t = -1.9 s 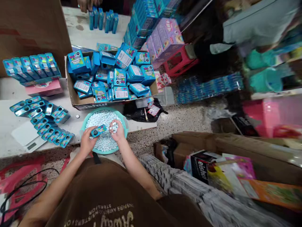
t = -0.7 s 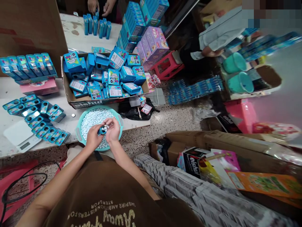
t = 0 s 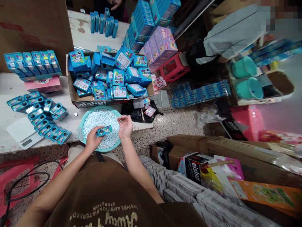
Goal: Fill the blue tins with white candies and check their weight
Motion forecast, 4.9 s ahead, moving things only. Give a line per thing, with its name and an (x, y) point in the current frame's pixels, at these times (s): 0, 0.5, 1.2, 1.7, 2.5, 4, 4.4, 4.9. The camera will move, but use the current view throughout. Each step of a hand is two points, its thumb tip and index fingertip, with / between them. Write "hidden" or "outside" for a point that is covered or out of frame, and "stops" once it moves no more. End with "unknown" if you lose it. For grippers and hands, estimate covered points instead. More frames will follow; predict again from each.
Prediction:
blue candy tin: (104, 131) (97, 130) (100, 133) (101, 133) (102, 133) (93, 133) (93, 134) (69, 127)
left hand: (105, 134)/(104, 127) (99, 133)/(96, 126) (98, 136)/(101, 128) (103, 136)/(104, 128) (103, 136)/(105, 129) (92, 137)/(94, 128) (92, 138)/(93, 130) (73, 130)/(65, 126)
right hand: (128, 116)/(122, 119) (102, 126)/(103, 124) (119, 115)/(115, 118) (113, 121)/(109, 125) unknown

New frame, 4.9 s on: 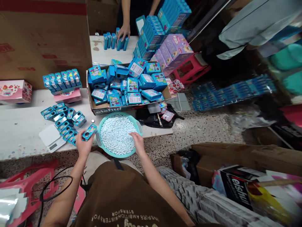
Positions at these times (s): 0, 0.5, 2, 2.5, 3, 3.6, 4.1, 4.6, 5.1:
blue candy tin: (89, 132) (83, 122) stops
blue candy tin: (114, 100) (114, 100) (107, 132) (113, 133) (119, 137) stops
left hand: (94, 134)/(87, 130) (85, 125)/(80, 121) (112, 134)/(105, 129) (115, 136)/(112, 130) (120, 140)/(121, 134) (122, 138)/(120, 132) stops
right hand: (132, 133)/(130, 134) (127, 133)/(127, 135) (116, 127)/(117, 127) (132, 122)/(131, 125) (139, 123)/(135, 128) (138, 121)/(133, 126) (134, 122)/(131, 130) (134, 121)/(133, 128) (135, 122)/(131, 131)

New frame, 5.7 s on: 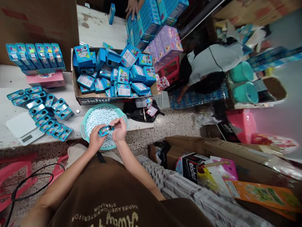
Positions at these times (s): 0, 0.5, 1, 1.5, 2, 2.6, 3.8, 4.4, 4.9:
blue candy tin: (105, 131) (97, 132) (94, 125) (100, 129) (104, 130) (105, 130) (106, 127) (109, 125) (108, 126)
left hand: (106, 133)/(105, 126) (100, 133)/(96, 127) (97, 128)/(93, 121) (101, 132)/(100, 125) (106, 133)/(105, 126) (107, 133)/(106, 126) (109, 131)/(106, 124) (109, 128)/(110, 121) (104, 129)/(108, 122)
right hand: (121, 118)/(115, 123) (104, 117)/(105, 114) (102, 121)/(102, 123) (122, 113)/(119, 118) (126, 113)/(120, 119) (125, 114)/(119, 117) (129, 111)/(122, 115) (129, 120)/(125, 122) (126, 121)/(122, 124)

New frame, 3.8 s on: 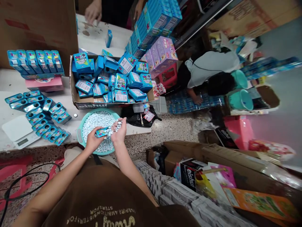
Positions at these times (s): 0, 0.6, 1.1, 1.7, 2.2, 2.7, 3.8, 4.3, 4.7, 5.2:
blue candy tin: (102, 132) (106, 130) (105, 130) (65, 123) (65, 120) hidden hidden (66, 121) stops
blue candy tin: (84, 86) (84, 86) (84, 86) (84, 86) (84, 86) (82, 84) (94, 89) (98, 134) (101, 136) (102, 134)
left hand: (106, 136)/(103, 129) (106, 132)/(107, 126) (100, 134)/(105, 127) (68, 126)/(62, 121) (68, 124)/(63, 118) (88, 92)/(85, 86) (99, 92)/(94, 84) (98, 138)/(99, 130) (101, 138)/(104, 131) (102, 137)/(104, 130)
right hand: (125, 117)/(119, 121) (126, 125)/(122, 127) (123, 126)/(119, 129) (110, 131)/(108, 129) (109, 132)/(110, 129) (107, 123)/(112, 120) (110, 120)/(108, 124) (118, 123)/(117, 125) (115, 122)/(112, 127) (115, 119)/(111, 125)

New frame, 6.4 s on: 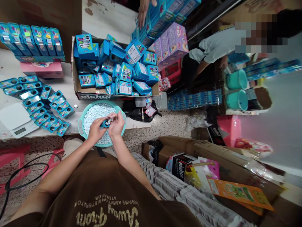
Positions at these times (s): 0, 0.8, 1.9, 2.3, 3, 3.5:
blue candy tin: (106, 124) (100, 119) (105, 123) (106, 127) stops
left hand: (107, 127)/(108, 119) (103, 124)/(99, 116) (104, 126)/(105, 119) (105, 130)/(109, 121) stops
right hand: (120, 111)/(112, 118) (121, 117)/(118, 118) (128, 108)/(124, 113) (123, 113)/(119, 118) (122, 114)/(119, 120) (124, 114)/(118, 124)

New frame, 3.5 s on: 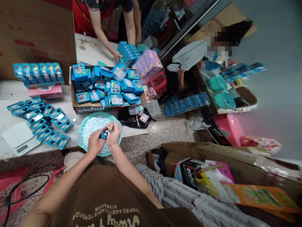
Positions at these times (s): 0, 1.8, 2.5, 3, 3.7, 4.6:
blue candy tin: (104, 134) (96, 131) (102, 138) (102, 137) stops
left hand: (104, 137)/(106, 129) (99, 134)/(95, 128) (103, 140)/(104, 133) (103, 140)/(105, 133) (103, 139)/(105, 132) (105, 138)/(105, 129)

